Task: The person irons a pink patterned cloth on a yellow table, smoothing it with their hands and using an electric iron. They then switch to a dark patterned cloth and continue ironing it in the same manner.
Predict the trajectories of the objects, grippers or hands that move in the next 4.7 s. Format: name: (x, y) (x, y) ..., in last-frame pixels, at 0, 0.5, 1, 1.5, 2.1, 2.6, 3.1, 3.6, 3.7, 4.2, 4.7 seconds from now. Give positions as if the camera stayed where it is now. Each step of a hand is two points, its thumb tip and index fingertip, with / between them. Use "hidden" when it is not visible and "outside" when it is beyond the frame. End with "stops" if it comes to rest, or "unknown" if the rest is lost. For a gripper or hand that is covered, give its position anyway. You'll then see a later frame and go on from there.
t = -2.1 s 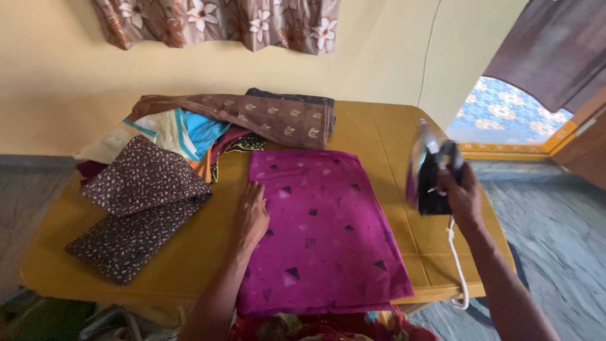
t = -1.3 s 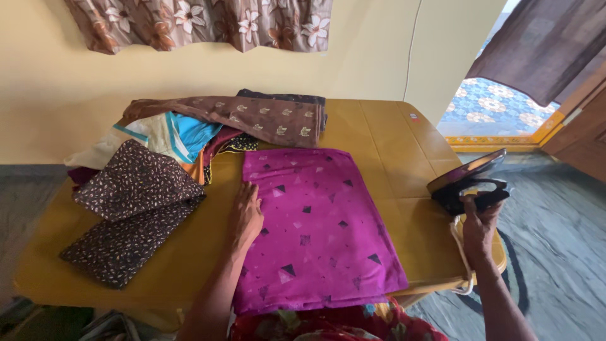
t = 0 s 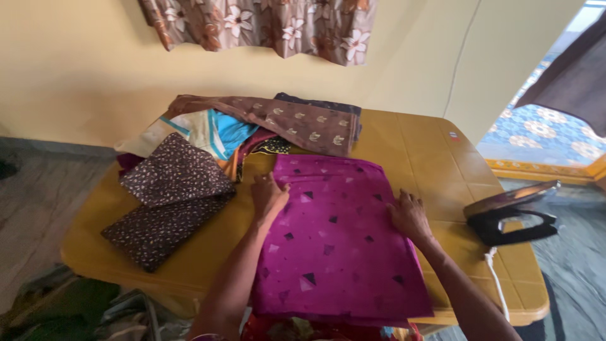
pink patterned cloth: (335, 235) (340, 241) (335, 240) (355, 244) (354, 145) (335, 216) (337, 219) (305, 220) (299, 207) (291, 223) (294, 221)
left hand: (288, 185)/(269, 173) (290, 188)/(290, 175) (300, 179)/(295, 162) (374, 157)/(368, 145) (302, 153)/(298, 151) (304, 276)/(325, 253) (330, 222)/(330, 201) (330, 228)/(334, 207) (329, 233)/(331, 216) (283, 249)/(285, 247) (286, 217)/(286, 198)
right hand: (389, 206)/(400, 192) (382, 199)/(379, 193) (354, 201)/(365, 180) (360, 123)/(363, 141) (424, 69)/(421, 52) (423, 229)/(420, 226) (424, 223)/(417, 219) (340, 210)/(337, 192) (304, 231)/(298, 219) (290, 219)/(285, 198) (298, 232)/(300, 202)

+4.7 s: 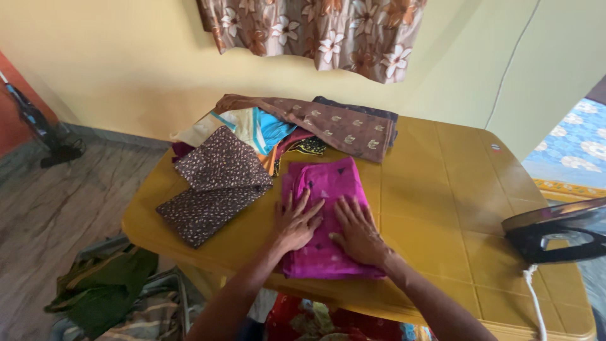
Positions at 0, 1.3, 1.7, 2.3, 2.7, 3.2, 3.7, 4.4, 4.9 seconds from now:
black electric iron: (553, 233) (553, 233) (553, 233) (553, 233) (542, 195) (473, 208) (427, 202) (432, 194) (403, 198)
pink patterned cloth: (328, 218) (372, 209) stops
left hand: (320, 214)/(321, 196) (345, 208)/(356, 188) (353, 219)/(354, 199) (330, 205)/(330, 194) (323, 215)/(319, 201) (338, 215)/(338, 203) (325, 215)/(323, 208) (317, 220)/(317, 202) (314, 219)/(314, 201)
right hand: (331, 229)/(334, 201) (402, 226)/(405, 213) (380, 220)/(390, 195) (520, 257)/(575, 260) (530, 216)/(560, 217) (486, 209)/(499, 196) (439, 212)/(442, 188) (443, 199)/(447, 182) (418, 211)/(419, 191)

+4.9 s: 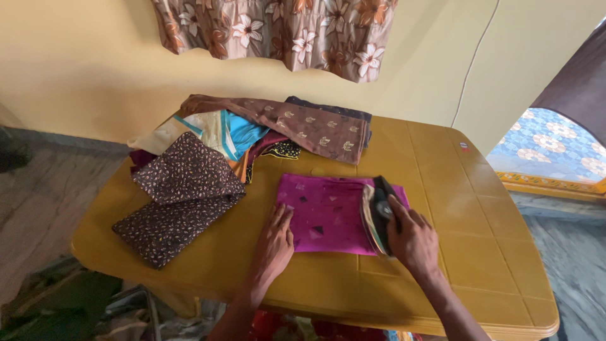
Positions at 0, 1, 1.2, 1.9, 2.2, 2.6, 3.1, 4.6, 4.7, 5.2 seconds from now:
black electric iron: (381, 215) (344, 216) (332, 197) (316, 222) (300, 192) (325, 210) (311, 206) (396, 192) (396, 192) (345, 228)
left hand: (288, 229)/(288, 209) (297, 212)/(297, 190) (298, 212)/(293, 191) (296, 211)/(291, 188) (292, 204)/(286, 176) (290, 213)/(292, 191) (290, 211)/(288, 187) (289, 216)/(287, 187) (289, 217)/(286, 187) (286, 206)/(286, 182)
right hand: (392, 217)/(392, 197) (359, 215)/(357, 194) (347, 197)/(344, 177) (337, 217)/(333, 196) (315, 191)/(312, 171) (344, 206)/(341, 186) (331, 203)/(327, 184) (409, 189)/(411, 174) (408, 190)/(411, 175) (360, 227)/(358, 206)

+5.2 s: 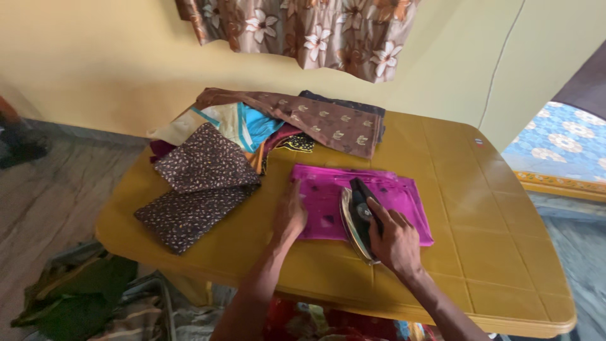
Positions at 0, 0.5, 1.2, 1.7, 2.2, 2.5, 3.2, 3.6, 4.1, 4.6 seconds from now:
black electric iron: (361, 219) (316, 179) (308, 203) (351, 217) (386, 189) (404, 192) (412, 204) (406, 197) (352, 197) (331, 195)
left hand: (299, 197)/(299, 174) (303, 192)/(295, 178) (294, 186)/(288, 174) (314, 198)/(307, 181) (315, 202)/(311, 189) (314, 201)/(310, 189) (309, 199)/(305, 186) (303, 200)/(301, 185) (294, 202)/(293, 181) (297, 195)/(296, 177)
right hand: (373, 219)/(372, 198) (323, 177)/(324, 157) (317, 204)/(313, 181) (366, 220)/(362, 197) (397, 190)/(396, 171) (416, 190)/(419, 173) (420, 203)/(422, 185) (418, 197)/(422, 181) (364, 195)/(364, 177) (344, 195)/(343, 174)

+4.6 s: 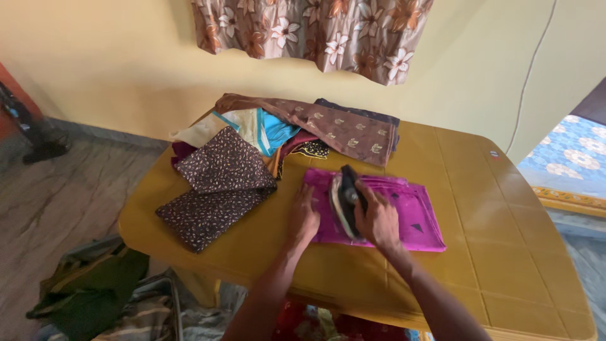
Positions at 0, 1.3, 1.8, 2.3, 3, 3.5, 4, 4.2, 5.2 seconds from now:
black electric iron: (347, 202) (389, 210) (422, 216) (423, 210) (470, 253) (515, 253) (515, 253) (513, 254) (447, 212)
pink patterned cloth: (371, 209) (371, 209) (371, 209) (371, 209) (369, 213) (423, 185) (411, 235) (402, 235) (395, 231)
left hand: (312, 201)/(311, 184) (319, 205)/(313, 193) (319, 206)/(313, 194) (317, 203)/(312, 190) (315, 198)/(312, 197) (405, 149)/(397, 128) (336, 239)/(354, 231) (322, 235)/(336, 233) (332, 213)/(333, 196)
right hand: (360, 202)/(359, 182) (402, 215)/(401, 194) (436, 217)/(438, 197) (434, 207)/(437, 189) (491, 257)/(491, 238) (526, 256)/(535, 243) (528, 256)/(536, 244) (525, 256)/(534, 244) (463, 213)/(468, 197)

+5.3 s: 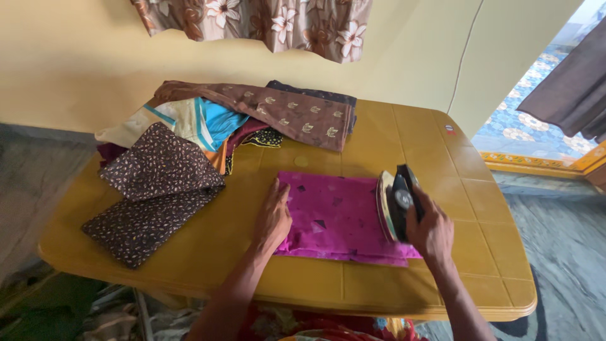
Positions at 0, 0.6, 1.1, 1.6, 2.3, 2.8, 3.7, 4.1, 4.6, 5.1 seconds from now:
black electric iron: (398, 203) (355, 198) (342, 231) (305, 194) (291, 223) (289, 206) (343, 189) (396, 234) (397, 184) (393, 231)
left hand: (285, 203)/(285, 184) (282, 215)/(282, 194) (275, 216)/(276, 193) (274, 219)/(274, 191) (268, 201)/(270, 187) (274, 205)/(268, 181) (279, 218)/(292, 200) stops
right hand: (412, 205)/(415, 186) (366, 202)/(366, 180) (357, 238)/(356, 212) (319, 196)/(318, 173) (308, 227)/(304, 202) (304, 210)/(300, 185) (354, 191)/(353, 169) (412, 241)/(411, 216) (411, 181)/(413, 164) (410, 237)/(411, 213)

